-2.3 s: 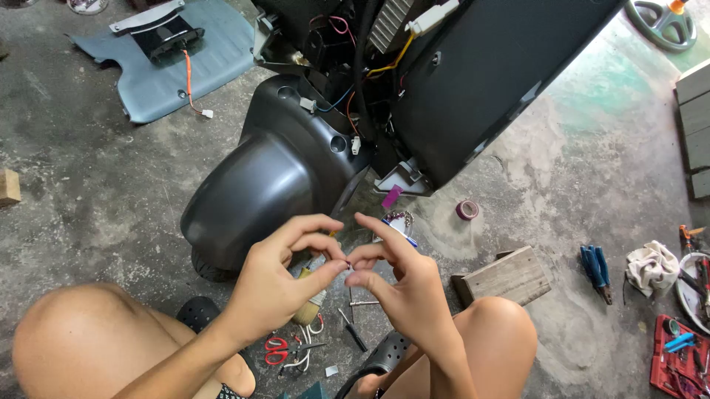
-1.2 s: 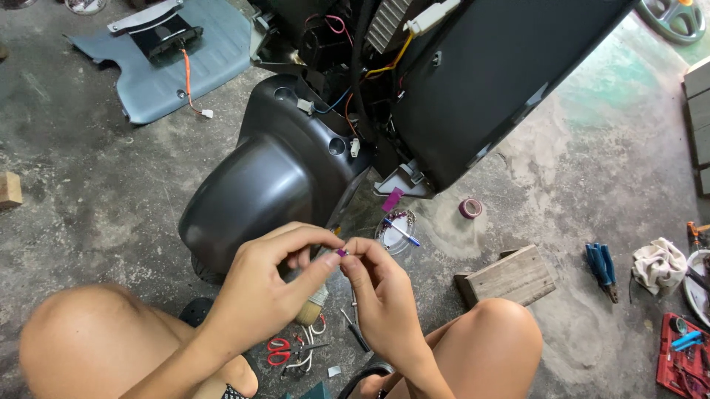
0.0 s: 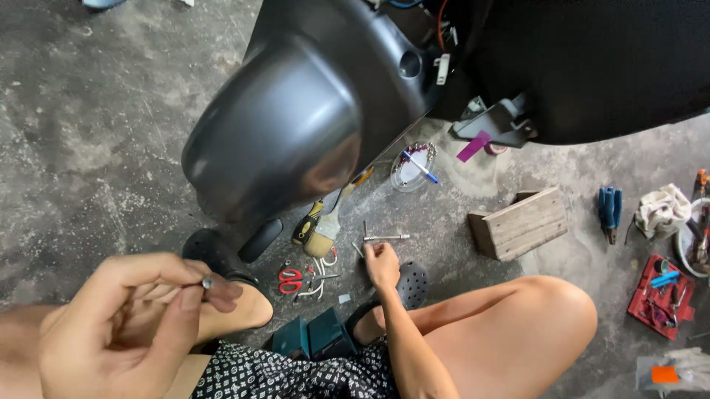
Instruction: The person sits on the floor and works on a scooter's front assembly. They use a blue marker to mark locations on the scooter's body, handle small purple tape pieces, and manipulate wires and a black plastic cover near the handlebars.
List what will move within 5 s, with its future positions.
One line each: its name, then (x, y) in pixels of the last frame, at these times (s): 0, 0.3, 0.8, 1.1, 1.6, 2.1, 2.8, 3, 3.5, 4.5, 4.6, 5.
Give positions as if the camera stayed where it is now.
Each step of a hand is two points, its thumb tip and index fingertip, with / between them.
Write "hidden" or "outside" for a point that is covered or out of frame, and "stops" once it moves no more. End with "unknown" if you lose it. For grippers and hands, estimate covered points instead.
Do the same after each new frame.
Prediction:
small screw wrapped in purple tape: (206, 284) (187, 282) (205, 267) (224, 254) (229, 254) (233, 252) (269, 241) (276, 232) (267, 200) (230, 138) stops
blue marker pen: (420, 167) (420, 167) (420, 167) (422, 164) (424, 159) (421, 167) (427, 178) (412, 213) (408, 272) (305, 143) (305, 143) (294, 146)
left hand: (190, 291)/(190, 266) (187, 287)/(157, 240) (216, 274)/(207, 243) (232, 258)/(228, 243) (241, 258)/(234, 243) (244, 261)/(239, 242) (256, 248)/(261, 227) (257, 241)/(265, 222) (246, 210)/(255, 189) (221, 135)/(222, 127) stops
right hand: (367, 245)/(375, 251) (360, 260)/(372, 251) (416, 176)/(426, 169) (413, 152)/(420, 141) (421, 164)/(426, 160) (418, 166)/(415, 170) (426, 195)/(430, 163) (416, 203)/(401, 185) (419, 268)/(369, 267) (254, 140)/(271, 141) (255, 142)/(272, 142) (250, 146)/(263, 143)

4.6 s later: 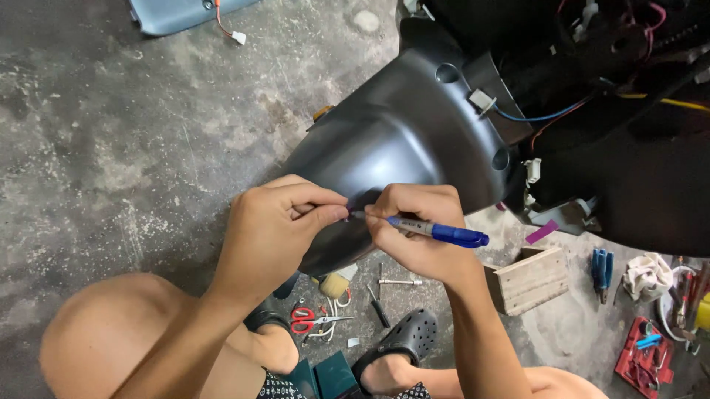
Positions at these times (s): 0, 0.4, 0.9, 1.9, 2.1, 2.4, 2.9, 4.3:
small screw wrapped in purple tape: (347, 213) (348, 215) (348, 217) (346, 220) (345, 221) (347, 220) (348, 215) (365, 324)
blue marker pen: (422, 227) (415, 231) (419, 230) (416, 242) (419, 240) (418, 243) (517, 340) (608, 276)
left hand: (342, 210)/(340, 200) (341, 212)/(339, 203) (341, 213)/(339, 204) (339, 215)/(337, 207) (339, 215)/(338, 207) (340, 215)/(339, 207) (342, 210)/(339, 201) (360, 326)/(364, 314)
right hand: (371, 219)/(387, 221) (370, 224)/(384, 223) (373, 221)/(389, 221) (369, 234)/(380, 229) (371, 231)/(382, 228) (371, 233)/(384, 230) (478, 302)/(494, 293) (572, 232)/(584, 235)

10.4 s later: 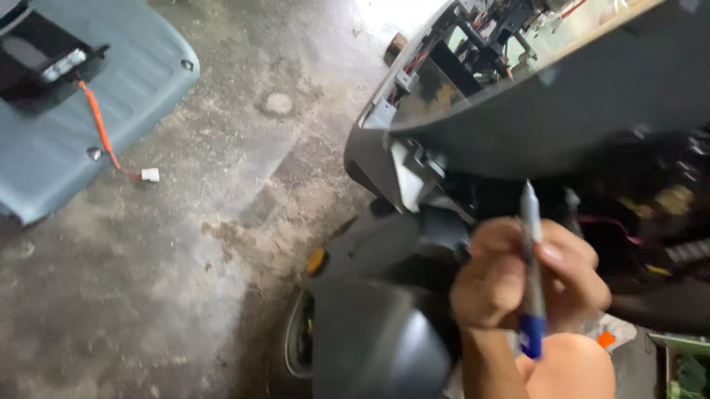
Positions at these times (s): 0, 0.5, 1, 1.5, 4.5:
blue marker pen: (531, 272) (597, 372) outside outside (570, 384)

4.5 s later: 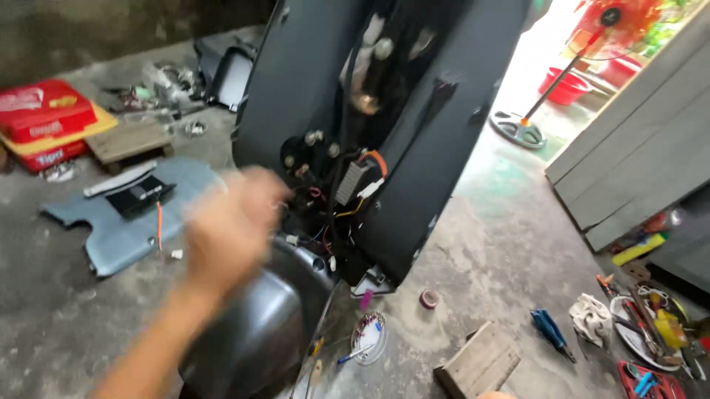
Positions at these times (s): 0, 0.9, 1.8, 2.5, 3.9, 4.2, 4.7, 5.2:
left hand: (271, 194)/(274, 190) (259, 131)/(259, 121) (277, 218)/(269, 208) (368, 288)/(365, 289) outside/(326, 385) outside (308, 386)/(313, 375) (364, 303)/(358, 295)
right hand: (599, 261)/(615, 230) (390, 252)/(406, 232) (404, 272)/(410, 259) (401, 272)/(405, 262) (393, 309)/(392, 296) (381, 315)/(386, 293) (433, 349)/(441, 325) (470, 365)/(473, 346)

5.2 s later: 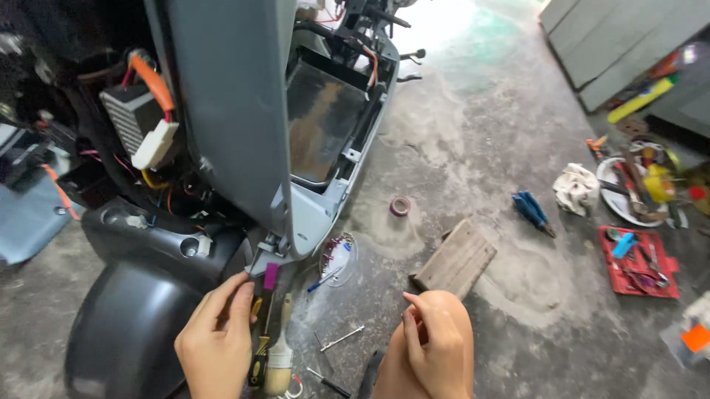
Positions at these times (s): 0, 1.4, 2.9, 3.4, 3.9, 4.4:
left hand: (248, 287)/(241, 277) (251, 280)/(242, 267) (74, 177)/(60, 188) (96, 163)/(76, 178) (102, 181)/(85, 179) (78, 201)/(71, 201)
right hand: (405, 316)/(408, 296) (418, 307)/(420, 293) unknown

